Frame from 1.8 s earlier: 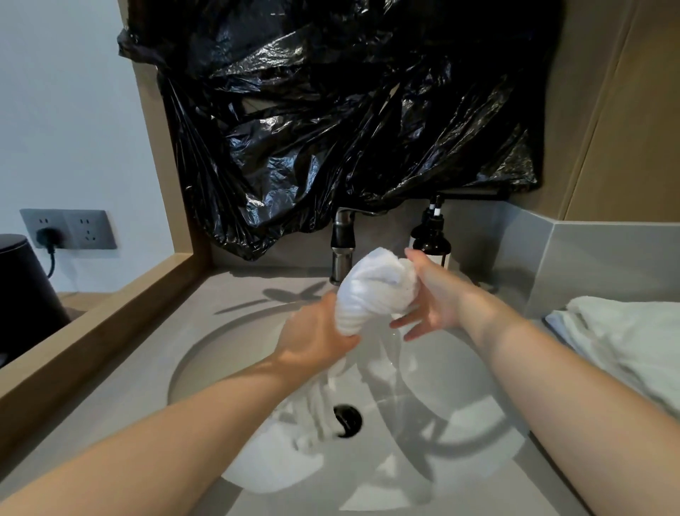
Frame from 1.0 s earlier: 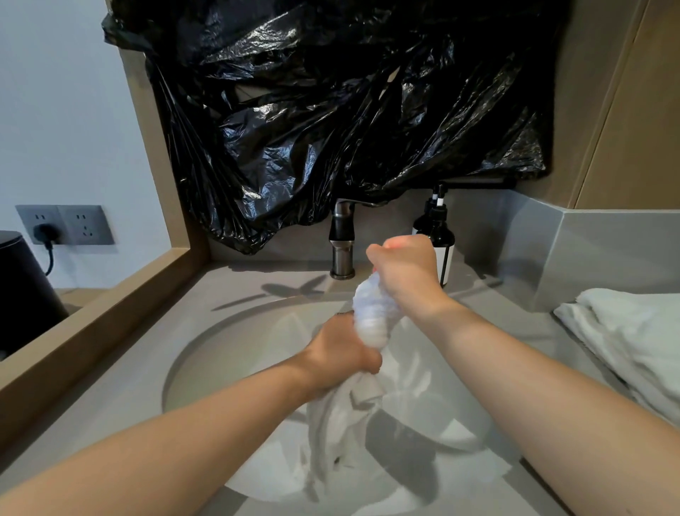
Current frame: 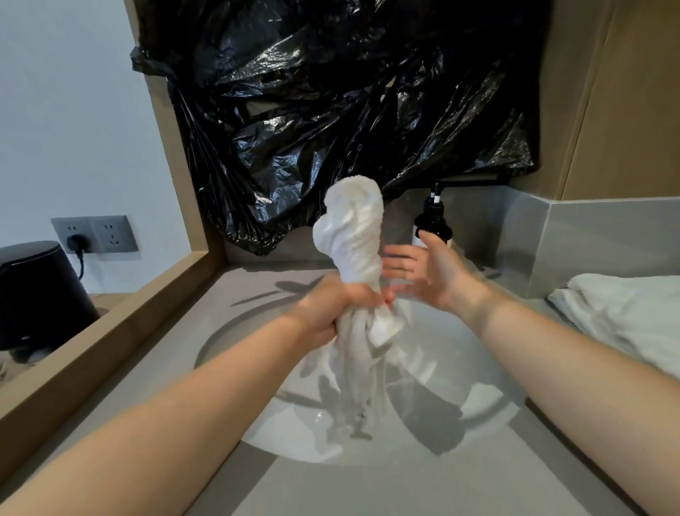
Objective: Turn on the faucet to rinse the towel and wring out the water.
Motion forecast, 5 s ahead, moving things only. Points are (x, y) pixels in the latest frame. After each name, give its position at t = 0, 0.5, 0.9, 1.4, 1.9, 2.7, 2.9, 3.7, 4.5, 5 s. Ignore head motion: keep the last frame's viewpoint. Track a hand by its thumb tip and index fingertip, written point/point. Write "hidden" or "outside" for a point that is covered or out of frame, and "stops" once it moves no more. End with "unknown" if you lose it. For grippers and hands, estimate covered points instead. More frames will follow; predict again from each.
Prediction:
wet white towel: (357, 298) (379, 266) (365, 258) (347, 255) (343, 236) (332, 262) (328, 260) (321, 277) (310, 275) (308, 274)
left hand: (381, 309)/(390, 294) (402, 264)/(401, 245) (386, 268)/(370, 257) (384, 245)/(350, 240) (340, 210)/(347, 209) (349, 263)/(337, 274) (343, 243)/(324, 259) (329, 261)/(323, 258) (310, 258)/(296, 258) (303, 255)/(292, 258)
right hand: (416, 230)/(381, 250) (361, 278)/(335, 296) (348, 315)/(353, 307) (355, 298)/(355, 293) (367, 285)/(361, 306) (363, 328)/(360, 327) (362, 322)/(363, 317) (365, 344)/(360, 332) (365, 353)/(365, 340) (353, 345)/(358, 330)

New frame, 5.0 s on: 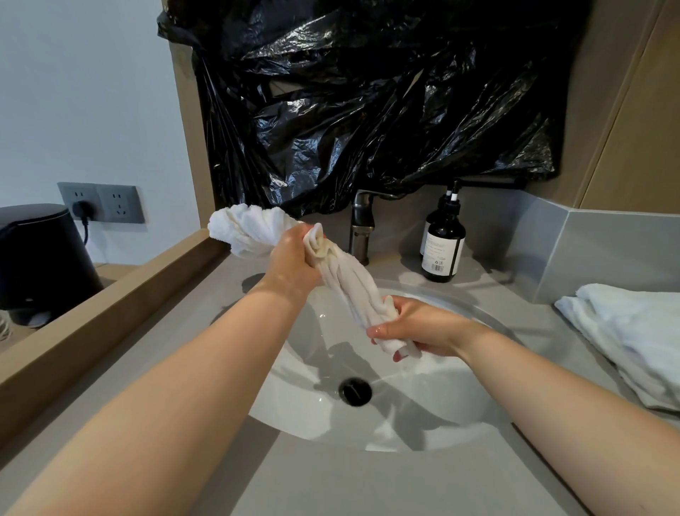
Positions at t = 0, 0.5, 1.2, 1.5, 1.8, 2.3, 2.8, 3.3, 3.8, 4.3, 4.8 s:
wet white towel: (322, 261) (319, 262) (322, 259) (327, 255) (346, 254) (394, 287) (389, 300) (393, 300) (378, 322) (363, 301) (356, 308)
left hand: (317, 242)/(308, 243) (322, 246)/(323, 239) (323, 245)/(317, 248) (334, 232)/(332, 234) (371, 242)/(361, 233) (407, 267)/(389, 259) (384, 206)/(393, 233) (357, 204)/(380, 211) (361, 190)/(382, 200) (329, 176)/(344, 177) (309, 177)/(335, 180)
right hand: (362, 335)/(366, 321) (367, 358)/(368, 341) (384, 347)/(382, 334) (370, 339)/(378, 322) (421, 229)/(398, 243) (412, 218)/(388, 234) (412, 238)/(384, 245) (424, 299)/(392, 266) (401, 263)/(394, 265) (416, 350)/(415, 360) (419, 298)/(411, 301)

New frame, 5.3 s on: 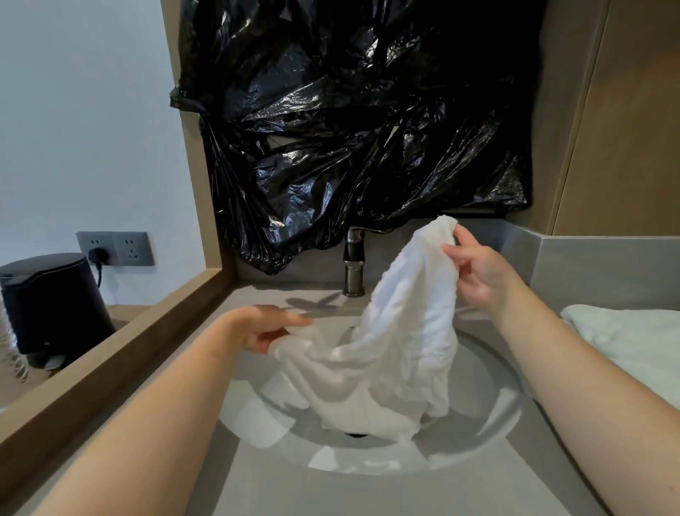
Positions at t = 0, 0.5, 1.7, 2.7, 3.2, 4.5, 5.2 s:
wet white towel: (391, 351) (369, 342) (408, 331) (381, 347) (393, 334) (408, 328) (404, 300)
left hand: (313, 326)/(310, 334) (268, 232)/(280, 219) (288, 226)/(295, 216) (328, 225)/(328, 233) (379, 169)/(385, 169) (323, 220)/(356, 223) (359, 204)/(368, 212)
right hand: (437, 251)/(429, 225) (450, 204)/(466, 216) (576, 187)/(546, 170) (459, 208)/(451, 211) (405, 239)/(395, 215) (451, 218)/(439, 208) (457, 175)/(448, 173)

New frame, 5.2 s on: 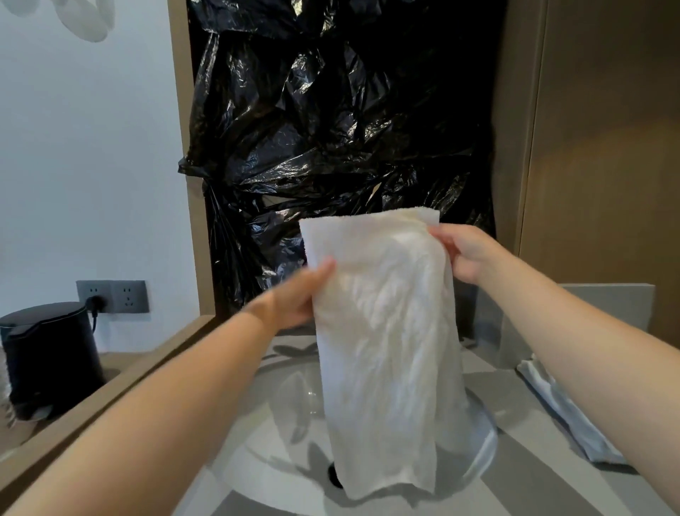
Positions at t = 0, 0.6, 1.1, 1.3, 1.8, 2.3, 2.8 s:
wet white towel: (382, 346) (379, 389) (390, 392) (372, 406) (355, 396) (431, 397) (483, 338)
left hand: (340, 261)/(349, 266) (353, 301)/(356, 328) (333, 328)/(323, 314) (347, 341)/(348, 332) (358, 339)/(365, 310) (383, 333)/(372, 308) (429, 287)/(418, 273)
right hand: (425, 234)/(416, 233) (429, 297)/(399, 319) (432, 335)/(432, 339) (421, 334)/(417, 328) (394, 396)/(389, 369) (428, 324)/(424, 325) (521, 262)/(505, 254)

